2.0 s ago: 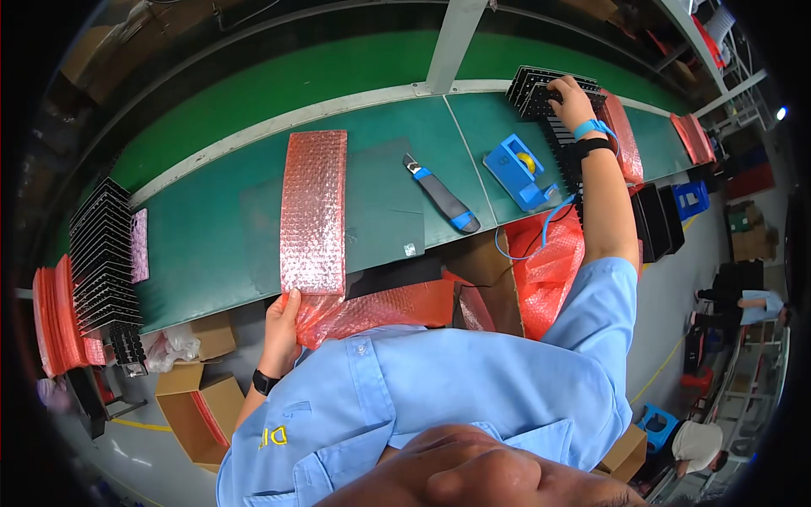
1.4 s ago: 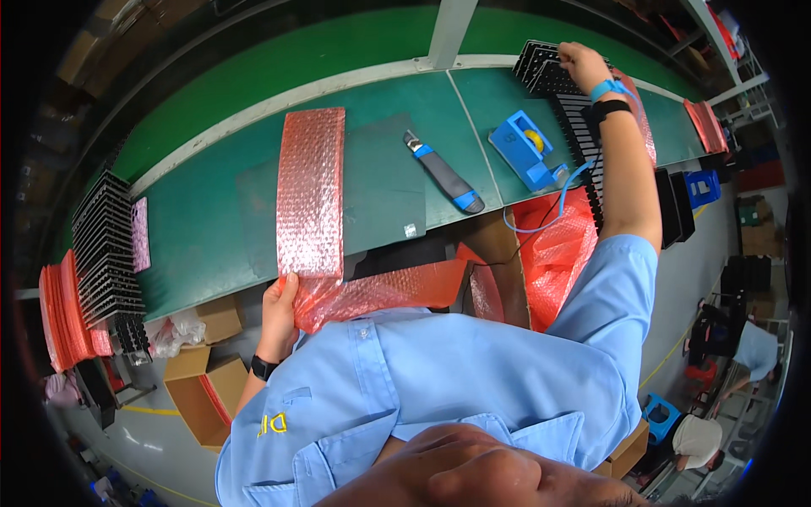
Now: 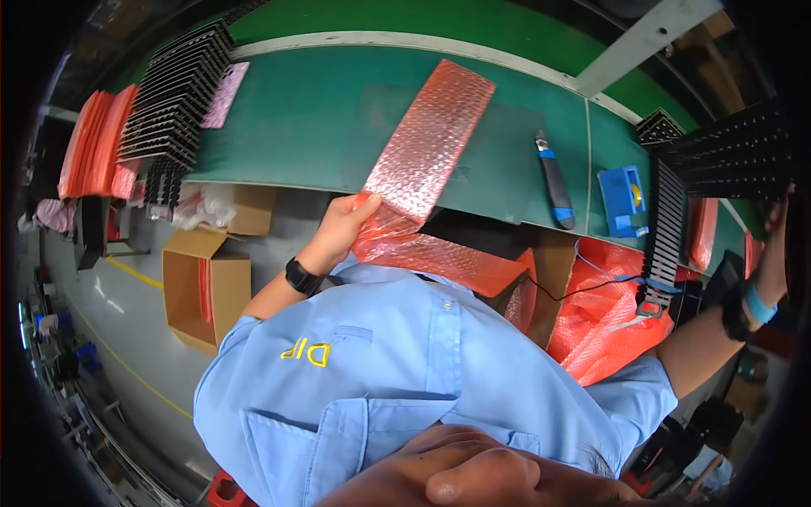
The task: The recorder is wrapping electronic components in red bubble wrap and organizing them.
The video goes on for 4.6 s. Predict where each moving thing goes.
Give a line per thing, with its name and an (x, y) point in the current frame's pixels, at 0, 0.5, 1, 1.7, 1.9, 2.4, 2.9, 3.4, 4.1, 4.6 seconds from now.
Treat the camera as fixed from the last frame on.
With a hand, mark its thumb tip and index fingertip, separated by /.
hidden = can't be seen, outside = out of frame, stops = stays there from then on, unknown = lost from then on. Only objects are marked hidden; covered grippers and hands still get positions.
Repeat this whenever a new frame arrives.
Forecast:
bundle of boards in red bubble wrap: (428, 142) (408, 156) (401, 152) (404, 164) (407, 163) (419, 158) (525, 21) (418, 151) (427, 129) (435, 108)
red bubble wrap strip: (437, 259) (413, 259) (408, 254) (396, 237) (394, 234) (395, 237) (446, 196) (419, 260) (392, 215) (392, 215)
black circuit board: (729, 152) (425, 147) (417, 154) (409, 178) (412, 179) (431, 185) (532, 43) hidden hidden hidden
black circuit board: hidden hidden hidden (285, 2) (285, 2) (285, 2) (285, 2) (285, 2) (285, 2) outside
left hand: (374, 196)/(385, 203) (372, 201)/(385, 209) (359, 206)/(363, 212) (313, 217)/(311, 199) (312, 220)/(309, 202) (332, 205)/(337, 193) (429, 207)/(437, 210) (400, 207)/(405, 207) (334, 59)/(324, 60) (329, 13)/outside
right hand: (770, 171)/(777, 154) (487, 84)/(486, 73) (461, 89)/(465, 76) (480, 164)/(498, 123) (475, 168)/(511, 116) (509, 170)/(520, 124) (582, 17)/outside (400, 181)/(416, 162) (394, 186)/(414, 162) (389, 200)/(407, 173)

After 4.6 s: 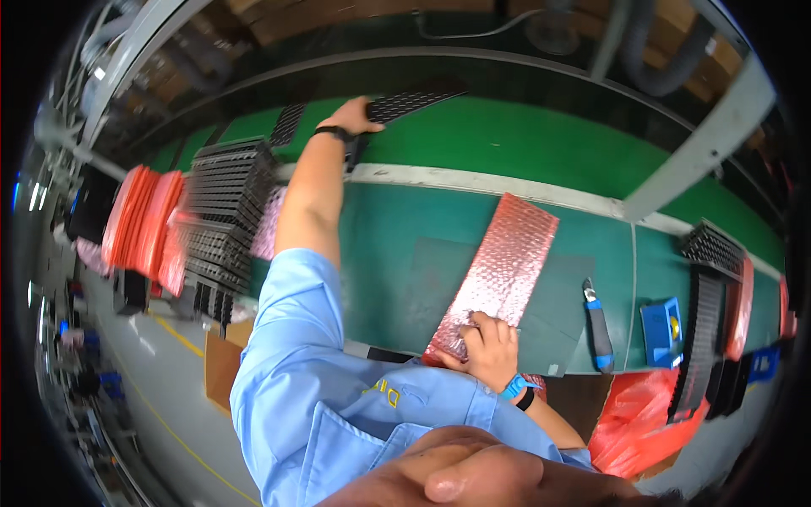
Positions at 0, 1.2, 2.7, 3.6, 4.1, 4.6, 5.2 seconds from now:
bundle of boards in red bubble wrap: (497, 276) (452, 328) (498, 290) (494, 299) (493, 298) (496, 295) (507, 270)
black circuit board: (408, 103) (206, 279) (217, 274) hidden hidden hidden hidden
black circuit board: (288, 123) (288, 123) (369, 96) (207, 279) (210, 281) (209, 282) hidden
black circuit board: hidden hidden (218, 153) (218, 153) (218, 153) (218, 153) (328, 94)
left hand: (386, 129)/(371, 100) (178, 271)/(172, 270) (371, 123)/(348, 126) (219, 285)/(217, 283) (227, 282)/(223, 290) (370, 149)/(347, 133) (327, 113)/(296, 121)
right hand: (446, 353)/(466, 333) (225, 282)/(223, 276) (527, 330)/(522, 329) (522, 312)/(520, 315) (518, 314)/(516, 316) (516, 329)/(515, 331) (516, 340)/(516, 338)

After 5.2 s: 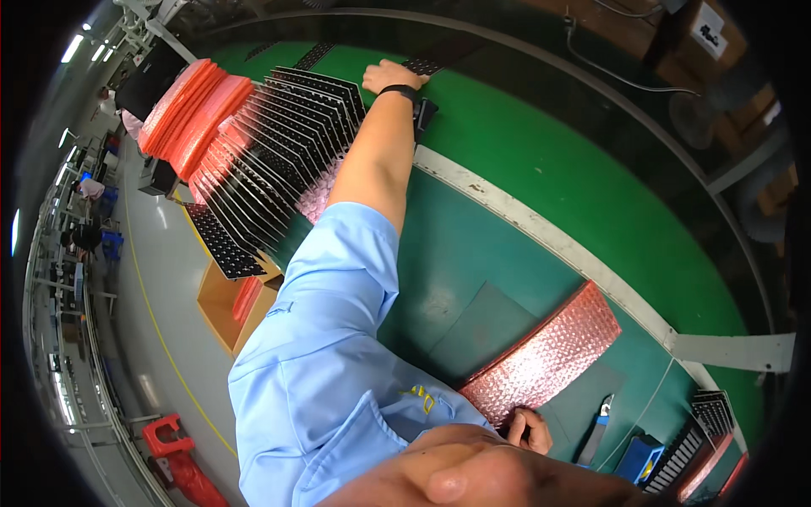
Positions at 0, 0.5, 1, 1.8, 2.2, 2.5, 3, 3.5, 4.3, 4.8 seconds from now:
bundle of boards in red bubble wrap: (547, 352) (531, 361) (523, 374) (522, 374) (520, 387) (519, 394) (567, 348) (563, 349) (563, 349) (562, 336)
red bubble wrap strip: (458, 415) (458, 415) (458, 415) (458, 415) (458, 415) (458, 415) (467, 420) (464, 405) (463, 401) (438, 405)
blue and black utility knife: (596, 431) (596, 431) (596, 431) (596, 431) (596, 431) (596, 431) (596, 431) (534, 427) (607, 443) (607, 443)
black circuit board: (431, 61) (440, 84) (159, 390) (189, 269) hidden hidden hidden hidden hidden hidden
left hand: (416, 76)/(378, 71) (483, 94)/(457, 90) (222, 340)/(205, 287) (231, 239)/(232, 240) (411, 382)/(410, 370) (439, 394)/(442, 389) (455, 402)/(449, 412) (452, 386)/(435, 393) (451, 394)/(439, 395) (441, 406)/(452, 406)
right hand: (519, 413)/(520, 410) (523, 406)/(523, 403) (530, 393)/(526, 392) (529, 393)/(530, 391) (544, 394)/(554, 390) (486, 412)/(502, 398) (540, 382)/(576, 363) (537, 438)/(548, 419) (569, 410)/(586, 390) (487, 385)/(491, 357)

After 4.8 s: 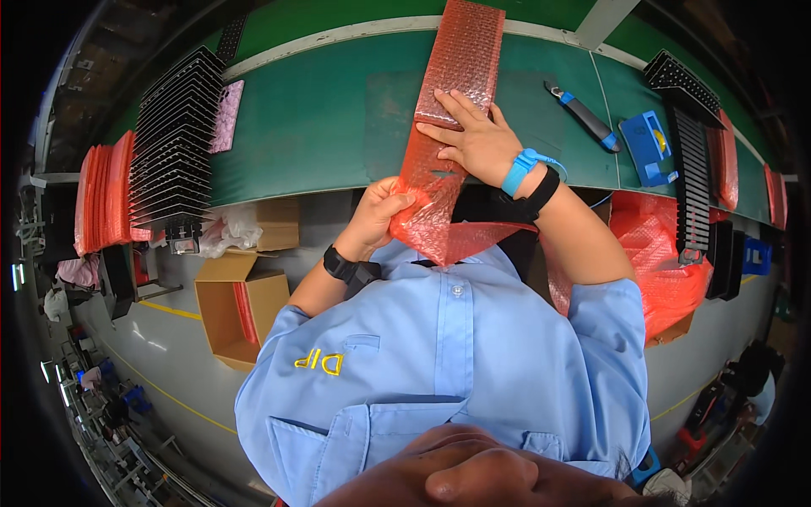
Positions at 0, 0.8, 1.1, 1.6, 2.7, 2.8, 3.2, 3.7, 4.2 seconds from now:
bundle of boards in red bubble wrap: (461, 66) (454, 71) (454, 73) (457, 78) (467, 87) (468, 87) (472, 92) (461, 92) (450, 92)
red bubble wrap strip: (433, 226) (398, 224) (516, 215) stops
left hand: (415, 192)/(425, 186) (325, 223)/(325, 214) (420, 176)/(405, 147) (426, 168)/(412, 163) (445, 188)/(454, 150) (444, 186)/(452, 149) (439, 181)/(451, 148) (438, 184)/(444, 145) (439, 187)/(438, 144)
right hand: (443, 152)/(424, 126) (459, 179)/(446, 146) (457, 182)/(457, 163) (461, 180)/(465, 164) (677, 157)/(675, 163) (673, 158)/(671, 164) (683, 183)/(676, 187) (636, 181)/(642, 195) (453, 140)/(471, 131)

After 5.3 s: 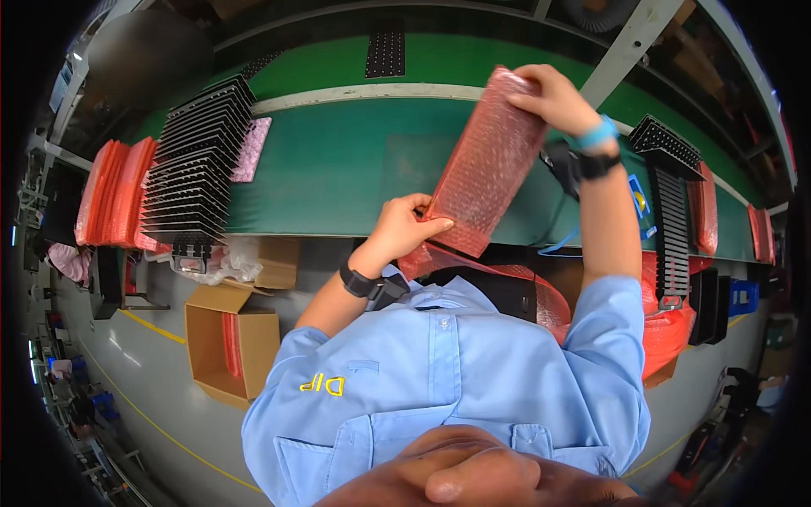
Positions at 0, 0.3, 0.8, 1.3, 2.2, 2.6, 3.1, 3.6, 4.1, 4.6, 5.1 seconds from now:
bundle of boards in red bubble wrap: (488, 162) (484, 226) (459, 223) (458, 222) (682, 175) (706, 203) stops
red bubble wrap strip: (475, 266) (475, 266) (475, 266) (475, 266) (468, 294) (492, 242) (545, 194) (543, 208) (533, 208) (528, 200) (501, 163)
black circuit board: (385, 53) (385, 53) (385, 53) (385, 53) (385, 53) (385, 53) (464, 54) (369, 71) (318, 123) stops
black circuit board: (260, 63) (260, 63) (260, 63) (260, 63) (260, 63) (260, 63) (260, 63) (260, 63) (260, 63) (370, 33) (454, 116)
left hand: (446, 224)/(430, 206) (408, 236)/(401, 213) (414, 235)/(416, 218) (406, 227)/(411, 216) (350, 186)/(371, 198) (453, 96)/(480, 142) (486, 78)/(448, 50) (341, 72)/(368, 74) (313, 96)/(297, 97) (351, 50)/(329, 37) (377, 186)/(393, 171)
right hand: (508, 99)/(511, 86) (556, 230)/(565, 204) (533, 234)/(542, 216) (530, 237)/(533, 216) (723, 233)/(718, 233) (609, 267)/(632, 179) (529, 199)/(524, 198) (523, 215)/(517, 210) (519, 212)/(520, 202) (518, 209)/(518, 201) (521, 178)/(512, 179)

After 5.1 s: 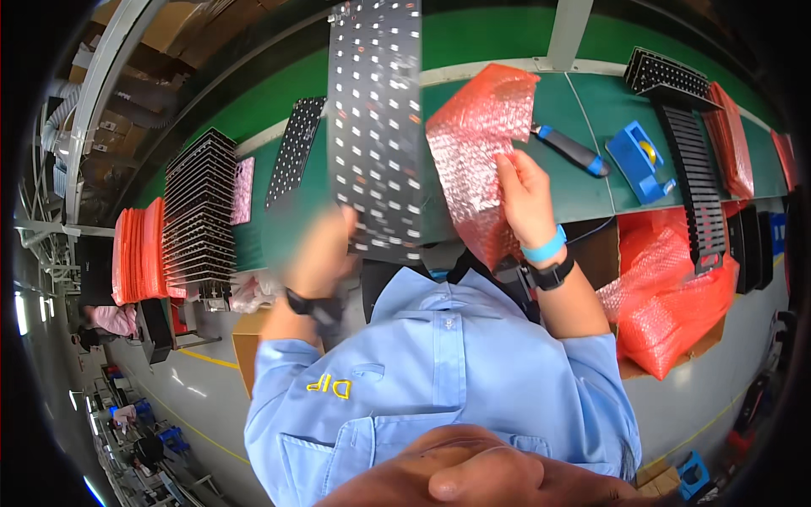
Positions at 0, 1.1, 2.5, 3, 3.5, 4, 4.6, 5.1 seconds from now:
red bubble wrap strip: (479, 146) (383, 189) (426, 190) (416, 205) (374, 190) (434, 312) (401, 152) (443, 309)
black circuit board: (375, 127) (452, 234) (618, 237) (595, 213) (343, 273) (340, 252) (336, 265) (349, 280)
left hand: (341, 211)/(359, 189) (373, 181)/(413, 161) (200, 206)/(208, 169) (327, 183)/(311, 155) (310, 214)/(332, 191) (353, 203)/(351, 161) (317, 201)/(360, 167) (376, 227)/(371, 186)
right hand: (499, 160)/(490, 162) (465, 203)/(457, 207) (626, 284)/(613, 270) (588, 261)/(575, 242) (435, 250)/(427, 247) (444, 227)/(433, 222) (434, 235)/(428, 233) (385, 236)/(334, 99)

